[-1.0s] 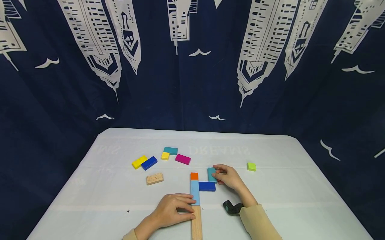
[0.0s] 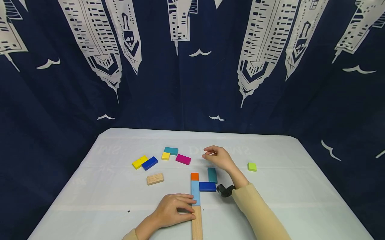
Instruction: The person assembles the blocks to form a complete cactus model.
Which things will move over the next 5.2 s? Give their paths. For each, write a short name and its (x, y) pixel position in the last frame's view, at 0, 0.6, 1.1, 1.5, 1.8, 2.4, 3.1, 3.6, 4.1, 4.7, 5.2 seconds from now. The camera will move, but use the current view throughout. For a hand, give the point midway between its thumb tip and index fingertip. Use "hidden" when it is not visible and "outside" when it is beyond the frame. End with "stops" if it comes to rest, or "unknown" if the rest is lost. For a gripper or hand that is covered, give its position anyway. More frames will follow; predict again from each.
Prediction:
magenta rectangular block: (183, 159) (183, 159) (182, 159) (182, 159) (183, 157) (200, 151) (207, 159) (208, 160) stops
right hand: (207, 154) (192, 154) (188, 157) (188, 159) (190, 157) (205, 151) (212, 159) stops

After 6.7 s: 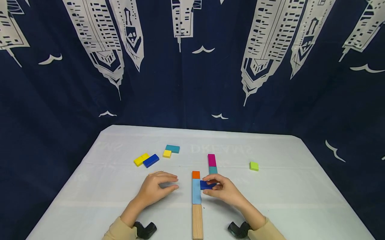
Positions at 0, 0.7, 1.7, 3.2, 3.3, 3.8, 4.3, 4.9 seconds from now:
short natural wood block: hidden (157, 176) (158, 175) (191, 156) (192, 157) (193, 159) stops
left hand: (182, 184) (160, 174) (162, 176) (195, 158) (196, 158) (198, 159) (197, 159) (196, 156)
right hand: (208, 185) (206, 204) (204, 207) stops

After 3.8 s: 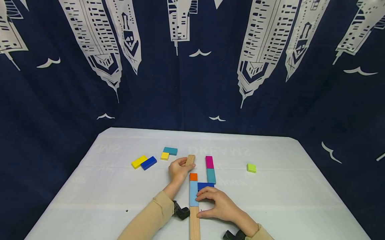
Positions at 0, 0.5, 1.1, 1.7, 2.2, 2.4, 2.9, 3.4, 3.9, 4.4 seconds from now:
left hand: (195, 161) (195, 161) (194, 158) (195, 159) (195, 160) (196, 161) (197, 163) (196, 163) (183, 145) (174, 144)

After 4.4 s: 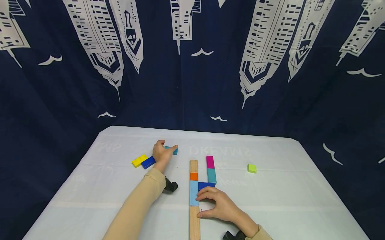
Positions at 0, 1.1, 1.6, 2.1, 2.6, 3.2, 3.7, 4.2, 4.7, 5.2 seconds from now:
teal rectangular block: (172, 150) (177, 146) (190, 149) (191, 152) (191, 153) (191, 152) (192, 152) (193, 154) stops
left hand: (175, 144) (182, 145) (194, 147) (195, 150) (194, 150) (193, 150) (195, 151) (195, 153) (196, 154) (204, 139)

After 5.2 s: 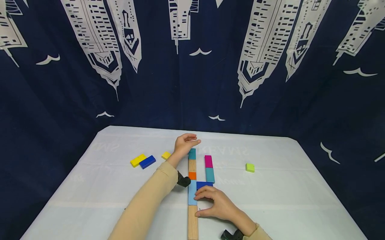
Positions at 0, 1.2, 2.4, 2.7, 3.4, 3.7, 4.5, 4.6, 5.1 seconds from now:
lime green square block: (250, 167) (250, 167) (252, 168) (252, 168) (243, 154) (223, 144) (194, 142) (193, 143) (191, 145)
left hand: (203, 139) (255, 147) (253, 166) (254, 168) (244, 154) (225, 143) (197, 142) (195, 143) (193, 145)
right hand: (199, 207) (201, 203) (222, 225) (224, 227) (219, 222) (209, 217) (198, 211) stops

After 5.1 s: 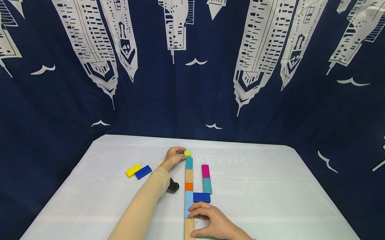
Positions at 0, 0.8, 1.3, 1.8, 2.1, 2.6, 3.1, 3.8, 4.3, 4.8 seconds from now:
left hand: (190, 154) (191, 152) (192, 153) (192, 155) (192, 154) (191, 153) (191, 154) (177, 142) (158, 144) (145, 158)

